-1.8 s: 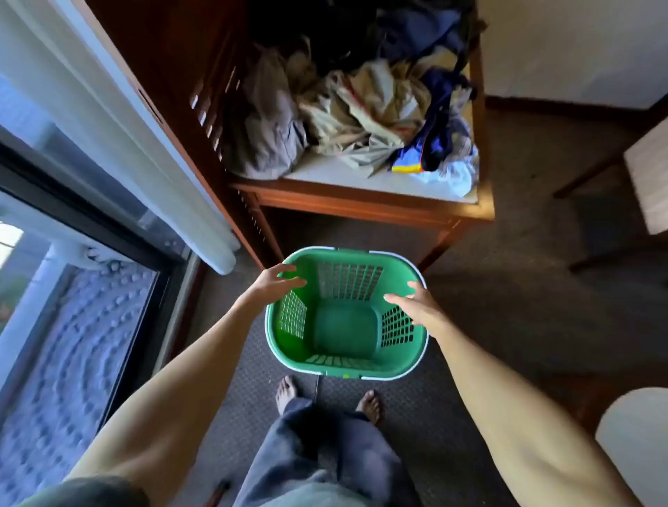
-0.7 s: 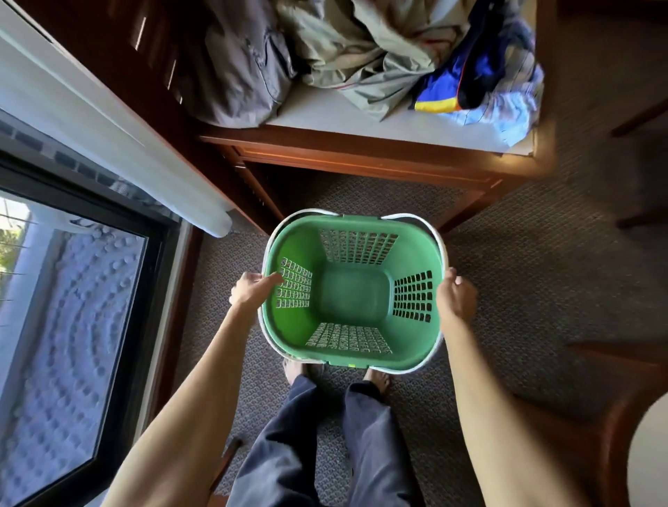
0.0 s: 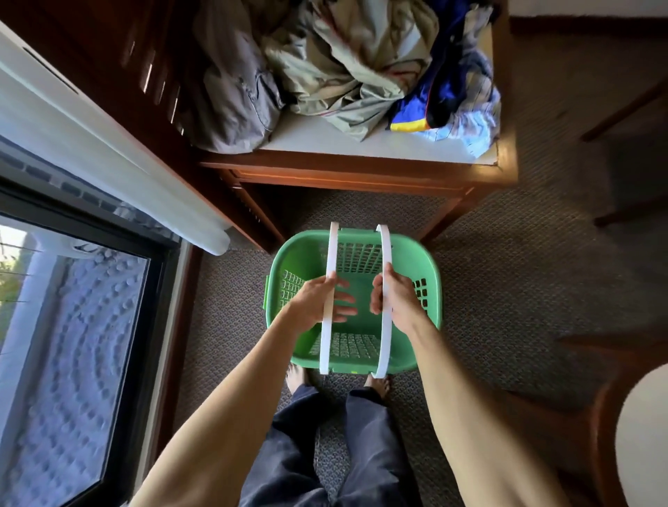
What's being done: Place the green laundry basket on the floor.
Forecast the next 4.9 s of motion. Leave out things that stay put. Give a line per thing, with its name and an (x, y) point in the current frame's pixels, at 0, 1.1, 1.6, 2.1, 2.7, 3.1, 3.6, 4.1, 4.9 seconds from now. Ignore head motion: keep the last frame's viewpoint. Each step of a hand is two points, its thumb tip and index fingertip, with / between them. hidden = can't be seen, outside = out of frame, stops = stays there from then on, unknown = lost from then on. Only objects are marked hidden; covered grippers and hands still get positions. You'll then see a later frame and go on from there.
green laundry basket: (354, 301) (644, 295) outside outside outside outside outside outside outside
left hand: (334, 274)/(346, 289) (611, 223)/(614, 251) outside outside outside outside outside outside outside
right hand: (388, 264)/(374, 286) outside outside outside outside outside outside outside outside

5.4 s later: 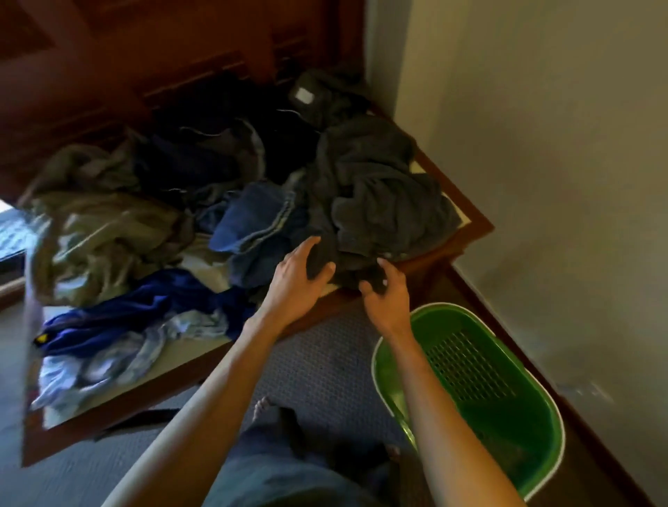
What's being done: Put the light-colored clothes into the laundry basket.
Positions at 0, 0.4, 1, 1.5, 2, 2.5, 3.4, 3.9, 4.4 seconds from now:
khaki pants with red stripes: (104, 243) (104, 243) (109, 240) (131, 252) (148, 268) (147, 270) (197, 229) (201, 230) (196, 225)
shiny blue shorts: (141, 312) (141, 312) (141, 312) (141, 312) (141, 312) (141, 312) (141, 312) (126, 304) (49, 275)
left hand: (332, 266)/(316, 236) (139, 250)/(127, 230) (74, 293)/(74, 266) (104, 256)/(43, 222) (107, 252)/(113, 236) (119, 267)/(96, 250) (117, 235)/(121, 222) (84, 305)/(81, 295) (29, 238)/(2, 220)
right hand: (360, 287)/(378, 265) (203, 255)/(219, 236) (98, 290)/(86, 240) (142, 272)/(142, 268) (130, 265)/(142, 231) (106, 284)/(140, 239) (177, 240)/(188, 210) (162, 254)/(183, 214) (140, 256)/(164, 204)

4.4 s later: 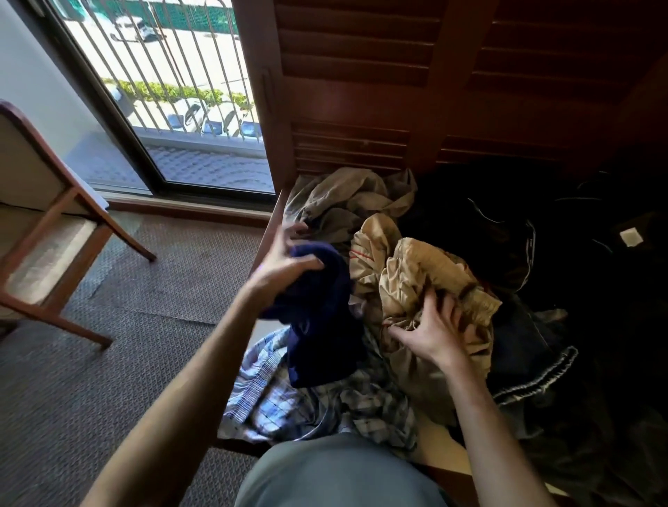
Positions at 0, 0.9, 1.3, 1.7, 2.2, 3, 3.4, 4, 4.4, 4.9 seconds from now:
khaki pants with red stripes: (428, 303) (421, 314) (420, 312) (419, 323) (418, 338) (407, 342) (419, 352) (404, 359) (402, 371) (523, 469)
shiny blue shorts: (318, 308) (307, 285) (307, 285) (307, 285) (307, 285) (318, 301) (360, 300) (346, 337) (339, 347) (468, 348)
left hand: (324, 266)/(312, 235) (417, 269)/(381, 222) (420, 276)/(423, 279) (393, 295)/(390, 312) (402, 279)/(386, 277) (337, 300)/(333, 279) (390, 272)/(383, 255) (379, 324)/(378, 306) (376, 291)/(375, 326) (543, 301)/(543, 335)
right hand: (387, 326)/(432, 283) (462, 319)/(486, 327) (440, 276)/(458, 274) (390, 321)/(418, 286) (395, 293)/(438, 249) (387, 304)/(386, 267) (406, 298)/(414, 281) (368, 399)/(407, 312) (374, 352)/(392, 311) (607, 413)/(621, 401)

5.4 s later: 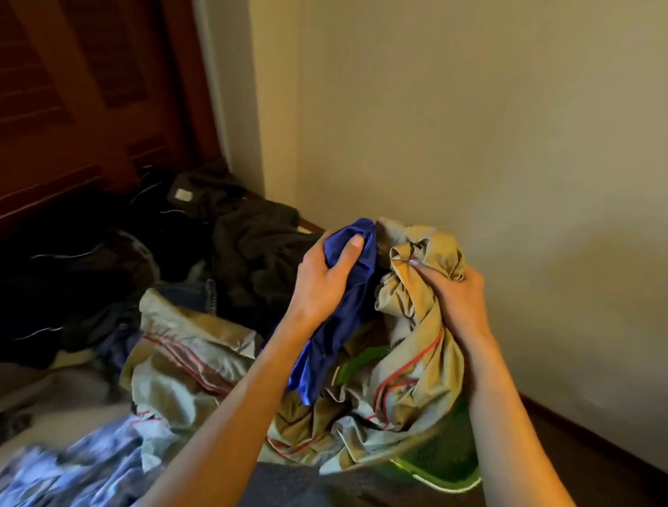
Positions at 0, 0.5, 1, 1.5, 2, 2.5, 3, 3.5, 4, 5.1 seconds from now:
khaki pants with red stripes: (402, 350) (494, 362) (436, 401) (399, 431) stops
shiny blue shorts: (336, 303) (432, 312) (396, 349) (404, 364) (371, 403) stops
light blue plaid shorts: (78, 470) (78, 470) (78, 470) (78, 470) (78, 470) (78, 470) outside (5, 462) outside outside
gray-brown garment: (47, 392) (47, 392) (47, 392) (47, 392) (47, 392) (47, 392) (47, 392) (47, 392) outside outside
left hand: (359, 236)/(360, 237) (493, 253)/(488, 251) (455, 290)/(449, 290) (441, 324)/(438, 326) (365, 341)/(353, 331) (159, 429)/(151, 425) (10, 504)/outside (13, 408)/(55, 409) outside outside
right hand: (410, 260)/(418, 253) (540, 275)/(550, 270) (463, 368)/(471, 356) (472, 381)/(482, 369) (394, 363)/(399, 349) (190, 414)/(190, 393) outside/(58, 446) (91, 415)/(26, 395) outside outside

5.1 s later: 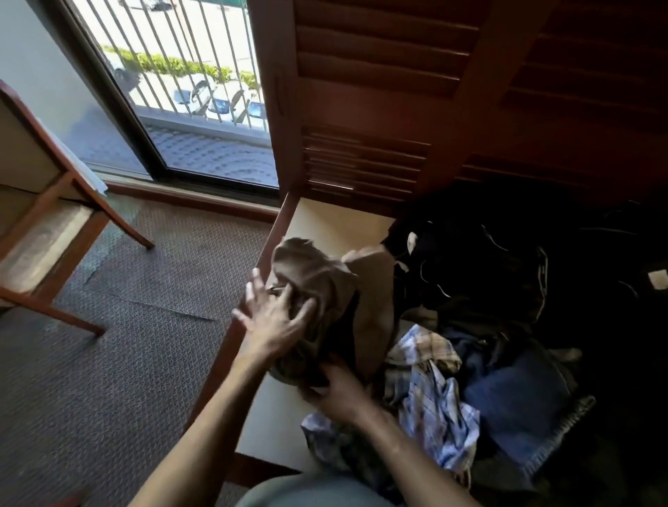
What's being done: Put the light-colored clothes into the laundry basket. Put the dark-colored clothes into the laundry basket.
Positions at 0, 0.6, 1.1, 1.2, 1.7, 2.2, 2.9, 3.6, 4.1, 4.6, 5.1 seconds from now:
light blue plaid shorts: (423, 408) (382, 423) (370, 418) (370, 417) outside outside outside outside outside outside hidden
gray-brown garment: (326, 303) (350, 304) (363, 312) (365, 315) (423, 364) outside outside outside outside outside outside
left hand: (314, 301)/(291, 282) (384, 369)/(382, 325) (369, 340)/(363, 313) (366, 336)/(371, 301) (449, 400)/(460, 356) outside outside outside outside outside (503, 483)/(507, 460)
right hand: (297, 388)/(300, 366) (360, 446)/(397, 377) (368, 392)/(381, 375) (374, 389)/(389, 373) (519, 492)/(527, 480) outside outside outside outside outside outside

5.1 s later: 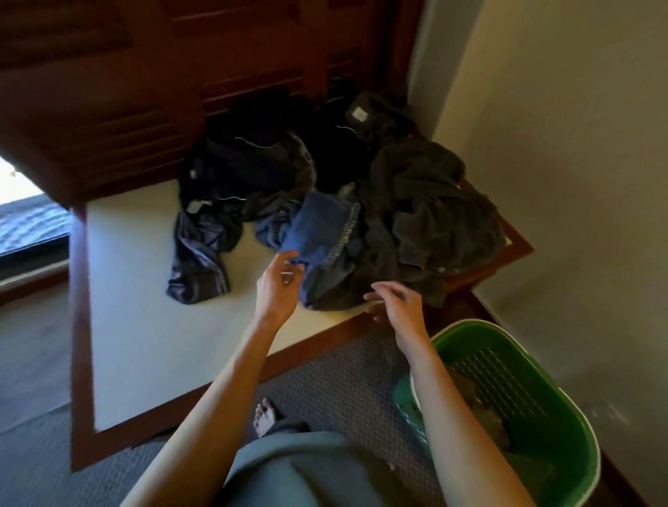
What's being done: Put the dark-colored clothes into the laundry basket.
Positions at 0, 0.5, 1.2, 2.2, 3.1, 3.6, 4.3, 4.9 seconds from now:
navy jacket with white piping: (230, 193) (230, 193) (227, 188) (201, 225) (188, 259) (189, 282) (167, 306) (157, 287)
dark gray garment with white stripes: (284, 183) (284, 183) (284, 183) (265, 181) (239, 196) (247, 221) (260, 209) (257, 203)
left hand: (299, 269)/(298, 256) (190, 240)/(191, 233) (227, 234)/(229, 231) (171, 208)/(186, 190) (188, 265)/(152, 248) (200, 218)/(161, 195) (89, 299)/(78, 276) (220, 229)/(204, 220)
right hand: (374, 288)/(369, 290) (247, 220)/(241, 223) (226, 184)/(240, 171) (236, 200)/(227, 190) (220, 241)/(228, 206) (247, 272)/(248, 270) (291, 135)/(293, 130) (239, 195)/(276, 178)

